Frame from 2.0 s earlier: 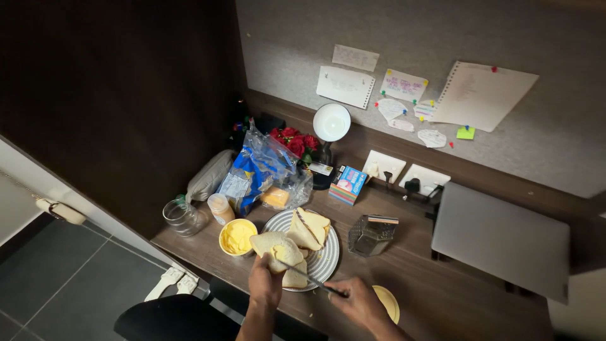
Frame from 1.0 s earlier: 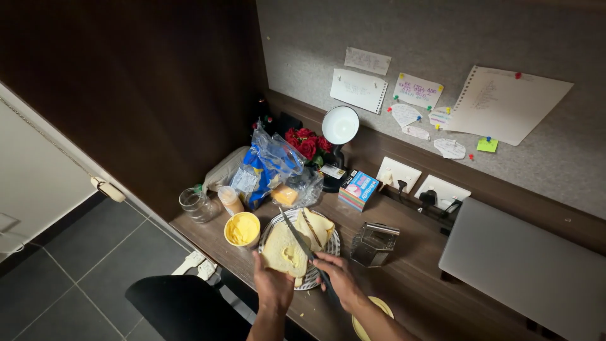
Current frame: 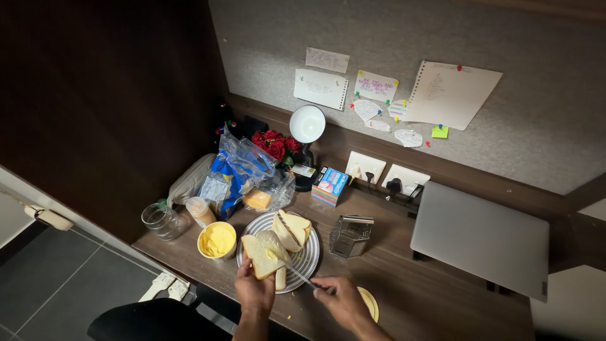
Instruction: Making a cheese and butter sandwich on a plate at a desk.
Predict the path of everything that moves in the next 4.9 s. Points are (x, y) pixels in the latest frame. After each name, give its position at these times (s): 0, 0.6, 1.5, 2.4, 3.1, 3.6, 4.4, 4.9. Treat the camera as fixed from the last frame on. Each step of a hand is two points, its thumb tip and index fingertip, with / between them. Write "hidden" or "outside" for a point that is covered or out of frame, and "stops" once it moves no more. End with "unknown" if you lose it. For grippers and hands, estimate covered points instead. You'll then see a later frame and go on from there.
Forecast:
buttered slice of white bread: (265, 253) (262, 254) (269, 241) (255, 243) (252, 239) (260, 245) (267, 249) (255, 242)
black-handled kitchen knife: (303, 278) (291, 294) (287, 229) (284, 270) (283, 278) (289, 250) (297, 237) (273, 272)
left hand: (244, 256)/(253, 242) (225, 259)/(247, 243) (230, 252)/(261, 236) (226, 248)/(244, 237) (225, 244)/(241, 232) (227, 249)/(246, 234) (236, 255)/(256, 241) (228, 245)/(247, 233)
right hand: (315, 295)/(312, 282) (302, 305)/(303, 294) (295, 236)/(291, 230) (299, 279)/(296, 273) (300, 289)/(297, 281) (295, 254)/(292, 251) (300, 238)/(299, 232) (289, 287)/(288, 282)

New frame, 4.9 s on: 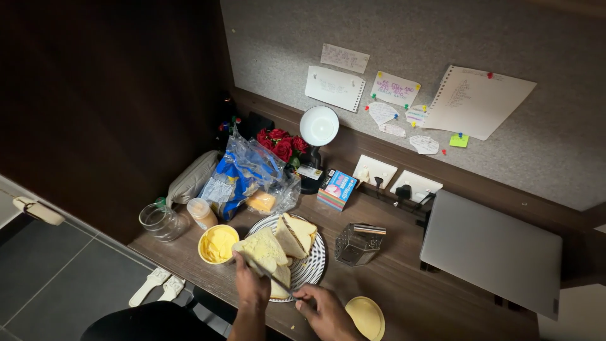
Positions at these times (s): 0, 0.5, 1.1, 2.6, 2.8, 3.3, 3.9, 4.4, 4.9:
buttered slice of white bread: (262, 250) (258, 245) (260, 251) (275, 258) (264, 249) (249, 251) (258, 249) (279, 252) (270, 253)
black-handled kitchen knife: (281, 285) (291, 289) (309, 273) (301, 239) (299, 241) (281, 294) (309, 279) (310, 248) (304, 248)
left hand: (234, 254)/(253, 241) (231, 251)/(247, 238) (233, 251)/(248, 238) (244, 260)/(264, 246) (224, 259)/(251, 240) (213, 262)/(232, 241) (218, 256)/(241, 237) (241, 256)/(263, 243) (237, 256)/(259, 239)
right hand: (298, 302)/(297, 296) (303, 299)/(301, 293) (311, 288)/(306, 282) (307, 244)/(305, 240) (297, 260)/(298, 254) (299, 311)/(299, 304) (311, 283)/(308, 277) (311, 245)/(309, 239) (309, 256)/(309, 250)

